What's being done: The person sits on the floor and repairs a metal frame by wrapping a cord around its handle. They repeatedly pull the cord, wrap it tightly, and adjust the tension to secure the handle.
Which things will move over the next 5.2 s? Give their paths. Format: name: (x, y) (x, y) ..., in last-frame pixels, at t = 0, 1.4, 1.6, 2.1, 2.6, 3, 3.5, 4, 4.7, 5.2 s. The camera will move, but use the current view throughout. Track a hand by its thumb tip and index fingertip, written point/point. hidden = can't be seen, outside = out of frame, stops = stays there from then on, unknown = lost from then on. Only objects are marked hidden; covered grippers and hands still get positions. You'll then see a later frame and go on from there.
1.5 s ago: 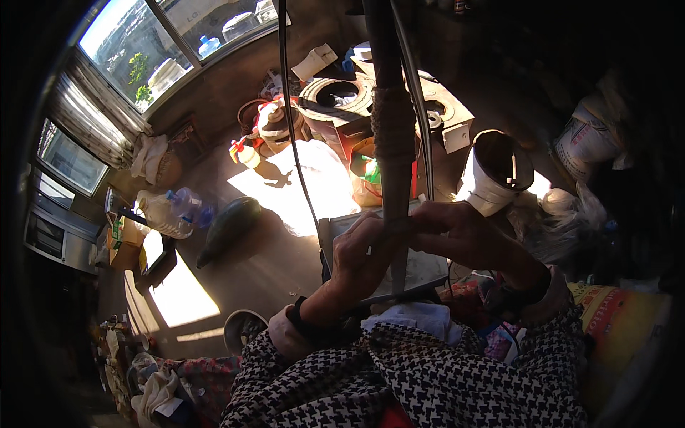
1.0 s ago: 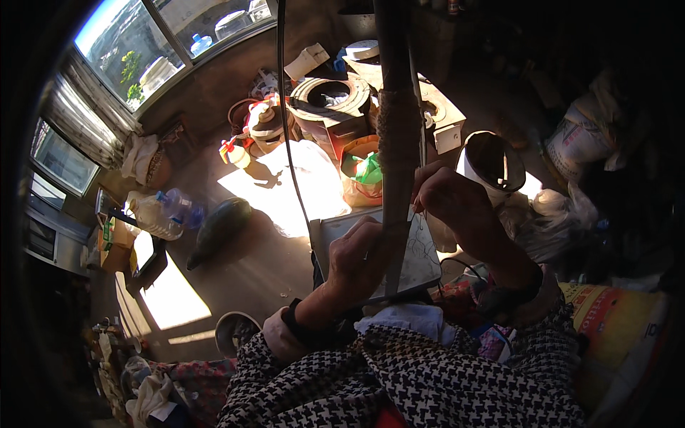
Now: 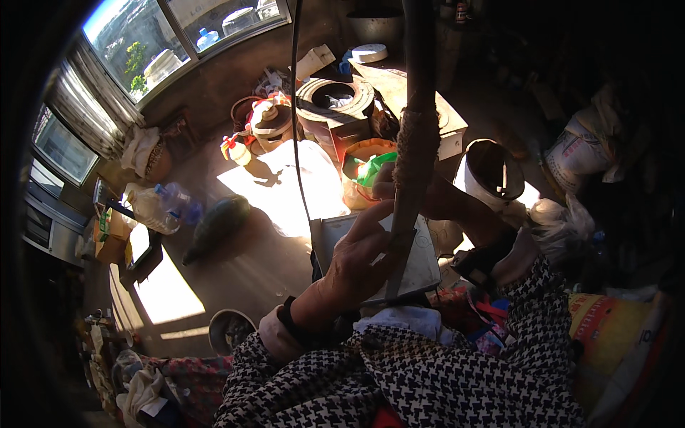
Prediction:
metal dustpan with looped frame handle: (408, 203) (402, 198) (400, 201) (391, 202) (386, 204) (398, 213) (372, 201) (370, 220) (373, 224) (375, 208)
thin dark green cord: (398, 238) (392, 247) (397, 258) (398, 257) (401, 252) (402, 244) (370, 232) (366, 252) (370, 260) (352, 265)
left hand: (403, 247)/(403, 237) (399, 240)/(398, 224) (392, 249)/(392, 231) (368, 226)/(370, 224) (349, 216)/(364, 206) (363, 257)/(370, 249) (350, 254)/(353, 249) (349, 273)/(353, 269) (339, 270)/(342, 268) (336, 306)/(337, 303)
right hand: (377, 198)/(370, 191) (399, 241)/(393, 236) (426, 244)/(409, 241) (416, 270)/(409, 271) (450, 275)/(446, 274) (462, 202)/(464, 198) (342, 192)/(342, 183) (327, 227)/(322, 216) (399, 286)/(401, 282) (363, 289)/(353, 279)

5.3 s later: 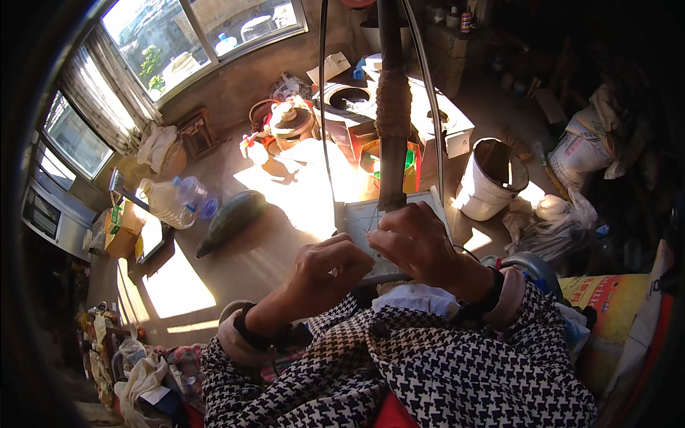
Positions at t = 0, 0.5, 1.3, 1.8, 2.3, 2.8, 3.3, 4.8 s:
metal dustpan with looped frame handle: (392, 171) (393, 180) (400, 186) (394, 177) (381, 170) (355, 171) (368, 169) (349, 155)
thin dark green cord: (374, 221) (392, 215) (409, 220) (401, 205) (391, 196) (365, 199) (372, 199) hidden
left hand: (363, 266)/(367, 261) (321, 187)/(333, 170) (332, 181)/(335, 188) (332, 197)/(336, 203) (340, 195)/(346, 200) (341, 191)/(354, 200) (349, 195)/(355, 210) (336, 198)/(339, 193)
right hand: (383, 249)/(375, 236) (399, 273)/(401, 263) (480, 203)/(477, 210) (452, 159)/(452, 171) (427, 118)/(420, 126) (308, 142)/(312, 147) (288, 194)/(292, 200) (344, 208)/(345, 193)

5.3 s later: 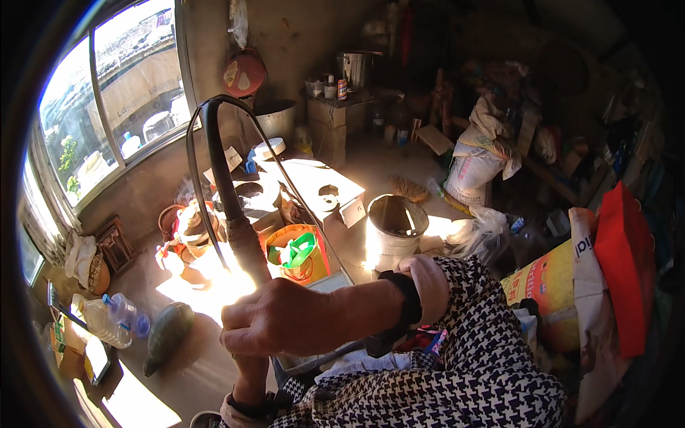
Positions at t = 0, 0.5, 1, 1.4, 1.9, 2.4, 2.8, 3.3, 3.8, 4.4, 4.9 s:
metal dustpan with looped frame handle: (255, 267) (276, 283) (290, 279) (280, 282) (278, 284) (278, 289) (280, 297) (274, 296) (268, 292) (265, 294) (264, 287)
thin dark green cord: hidden (276, 308) (300, 305) (296, 305) (293, 305) (283, 313) (278, 322) (273, 322) (270, 319) (272, 321) (274, 312)
left hand: (254, 314)/(253, 315) (271, 311)/(270, 303) (282, 315)/(278, 308) (264, 316)/(251, 322) (266, 323)/(254, 328) (254, 326)/(243, 329) (236, 299)/(230, 293) (219, 298)/(213, 298) (207, 321)/(200, 319) (241, 254)/(236, 241) (125, 263)/(113, 252)
right hand: (253, 344)/(250, 338) (282, 325)/(282, 312) (331, 304)/(327, 300) (329, 309)/(337, 302) (333, 275)/(338, 289) (293, 266)/(290, 280) (273, 294)/(265, 311) (278, 294)/(275, 309) (282, 304)/(266, 308) (271, 291)/(272, 308) (284, 286)/(277, 298)

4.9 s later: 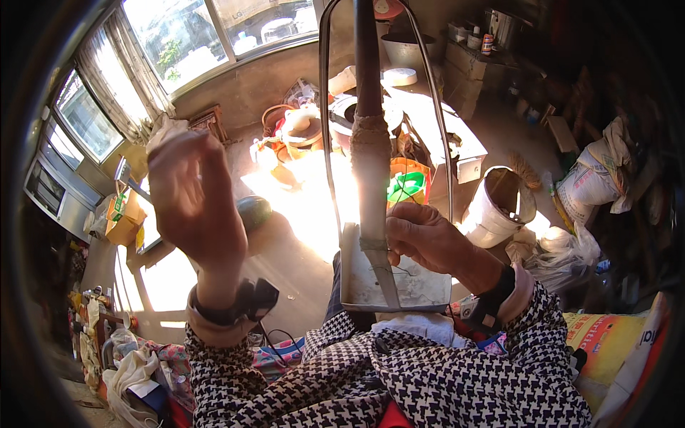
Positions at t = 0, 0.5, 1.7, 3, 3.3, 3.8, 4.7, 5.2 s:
metal dustpan with looped frame handle: (372, 214) (355, 140) (370, 219) (380, 212) (371, 153) (361, 147) (363, 151) (372, 212)
thin dark green cord: (372, 245) hidden (372, 248) (384, 240) (387, 246) (391, 253) (395, 255) (385, 244)
left hand: (212, 140)/(198, 126) (386, 226)/(399, 210) (338, 162)/(350, 161) (338, 144)/(321, 78) (405, 233)/(409, 223) (396, 211)/(393, 203) (407, 209)/(410, 204) (366, 251)/(372, 246)
right hand: (396, 221)/(382, 230) (389, 226)/(376, 229) (382, 219)/(378, 241) (397, 218)/(382, 223) (397, 213)/(386, 217) (391, 215)/(385, 217) (397, 211)/(387, 212) (409, 207)/(388, 198)

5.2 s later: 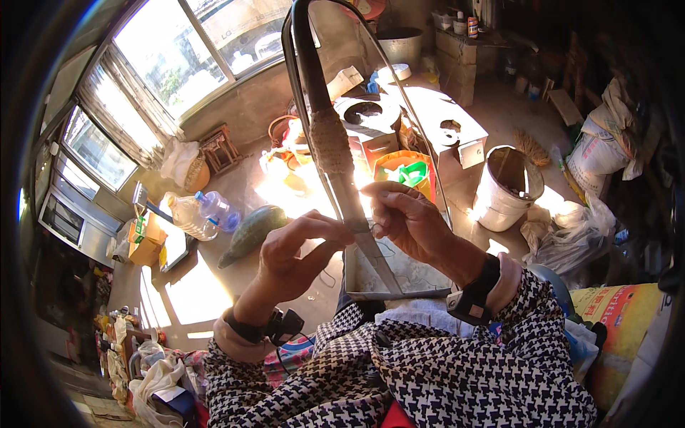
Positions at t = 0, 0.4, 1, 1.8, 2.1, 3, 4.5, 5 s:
metal dustpan with looped frame handle: (350, 205) (354, 201) (374, 213) (367, 229) (374, 228) (373, 217) (368, 217) (375, 219)
thin dark green cord: (361, 234) (352, 230) (338, 243) (330, 234) (337, 228) (360, 244) (353, 245) (360, 244)
left hand: (338, 242)/(341, 236) (306, 240)/(308, 237) (286, 226)/(289, 222) (314, 208)/(321, 217) (301, 221)/(304, 199) (320, 216)/(325, 207) (333, 226)/(340, 223) (342, 225)/(359, 222)
right hand: (385, 196)/(365, 190) (358, 181)/(345, 182) (325, 221)/(335, 234) (320, 224)/(332, 252) (332, 219)/(339, 246) (334, 201)/(338, 233) (347, 230)/(351, 216) (354, 227)/(348, 224)

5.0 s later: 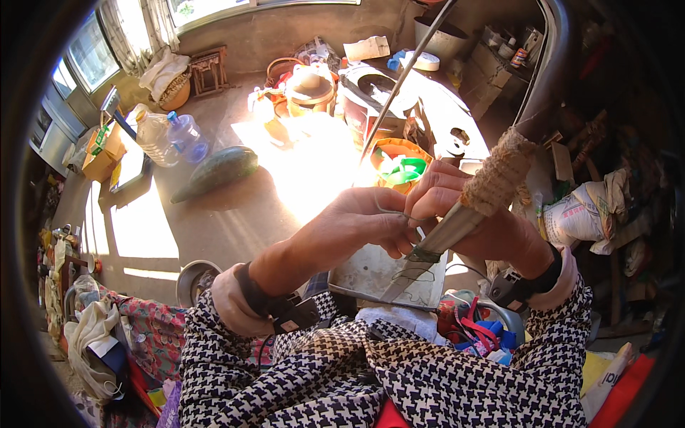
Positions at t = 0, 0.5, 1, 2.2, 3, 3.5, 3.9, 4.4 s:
metal dustpan with looped frame handle: (452, 229) (452, 215) (450, 212) (442, 204) (450, 181) (449, 182) (462, 190) (464, 187)
thin dark green cord: (422, 248) (422, 236) (418, 238) (412, 236) (425, 245) (422, 225) (431, 241) (432, 241)
left hand: (408, 221)/(419, 220) (403, 216)/(409, 215) (373, 244)/(371, 247) (370, 249)/(372, 245) (413, 224)/(421, 213) (408, 247)/(416, 242) (425, 210)/(440, 204) (427, 212)/(440, 204)
right hand: (417, 226)/(425, 225) (415, 215)/(421, 203) (456, 211)/(447, 223) (428, 252)/(439, 244) (424, 232)/(424, 220) (430, 238)/(434, 229) (451, 247)/(453, 246) (443, 244)/(454, 244)

